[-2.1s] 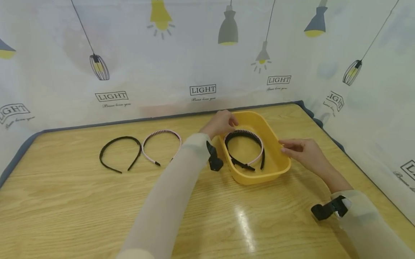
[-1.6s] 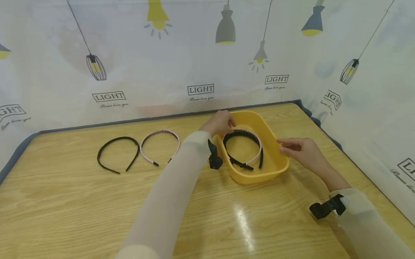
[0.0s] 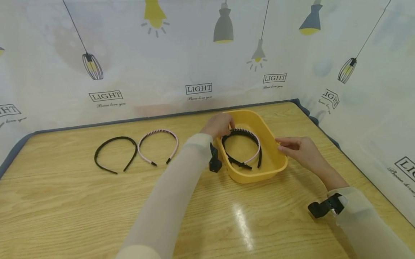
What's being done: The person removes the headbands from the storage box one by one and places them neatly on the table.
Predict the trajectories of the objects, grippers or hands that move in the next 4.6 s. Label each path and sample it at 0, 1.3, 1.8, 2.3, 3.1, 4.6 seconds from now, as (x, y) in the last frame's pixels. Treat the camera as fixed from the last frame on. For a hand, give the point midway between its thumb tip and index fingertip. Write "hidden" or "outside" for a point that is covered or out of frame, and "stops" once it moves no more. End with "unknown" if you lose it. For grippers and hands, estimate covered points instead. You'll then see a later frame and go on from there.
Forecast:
pink toothed headband with black tips: (241, 146) (244, 144) (244, 142) (240, 136) (229, 128) (194, 131)
left hand: (232, 129) (234, 127) (234, 125) (229, 120) (219, 112) (184, 117)

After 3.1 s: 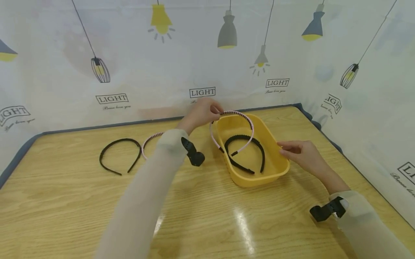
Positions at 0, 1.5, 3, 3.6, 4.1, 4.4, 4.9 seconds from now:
pink toothed headband with black tips: (232, 132) (197, 134) (200, 146) stops
left hand: (222, 115) (187, 120) (190, 133) (191, 135) (191, 134) (192, 134) (190, 131)

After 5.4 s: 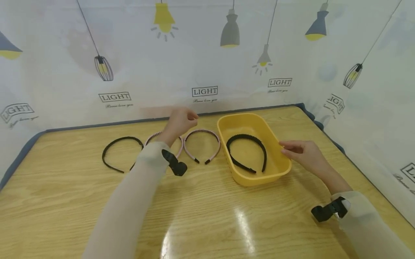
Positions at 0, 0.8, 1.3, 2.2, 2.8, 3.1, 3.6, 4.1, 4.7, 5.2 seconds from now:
left hand: (199, 120) (231, 131) (240, 136) (241, 139) (237, 135) (236, 136) (235, 137) (237, 136) (240, 132) (240, 128)

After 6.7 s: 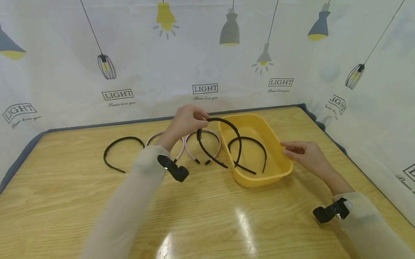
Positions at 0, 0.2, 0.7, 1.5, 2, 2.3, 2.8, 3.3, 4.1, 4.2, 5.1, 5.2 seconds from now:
thick black ruffled headband: (219, 141) (208, 144) (187, 149) (152, 167) (133, 181) (128, 186) (123, 193) (122, 197) stops
left hand: (210, 121) (199, 124) (178, 130) (146, 146) (131, 158) (125, 162) (121, 169) (121, 173) (120, 170) (121, 167) (153, 148) (158, 146)

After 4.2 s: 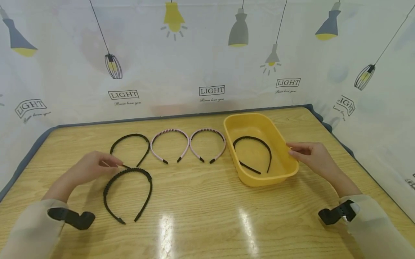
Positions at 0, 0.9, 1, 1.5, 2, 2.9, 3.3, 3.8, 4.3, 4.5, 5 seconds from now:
left hand: (127, 165) (158, 147) (163, 145) (185, 139) (205, 138) (236, 134) (245, 130) (248, 128) (254, 128) (255, 130) (253, 133)

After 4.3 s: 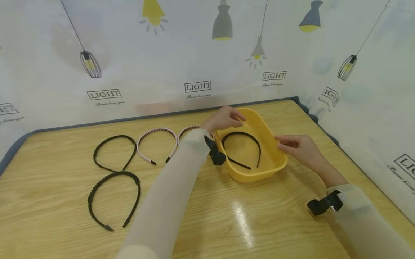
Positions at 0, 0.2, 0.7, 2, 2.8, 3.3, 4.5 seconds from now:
thin black toothed headband: (241, 150) (241, 150) (241, 150) (241, 150) (241, 149) (242, 146) (237, 126)
left hand: (242, 123) (244, 125) (242, 128) (235, 133) (236, 132) (237, 128) (228, 109)

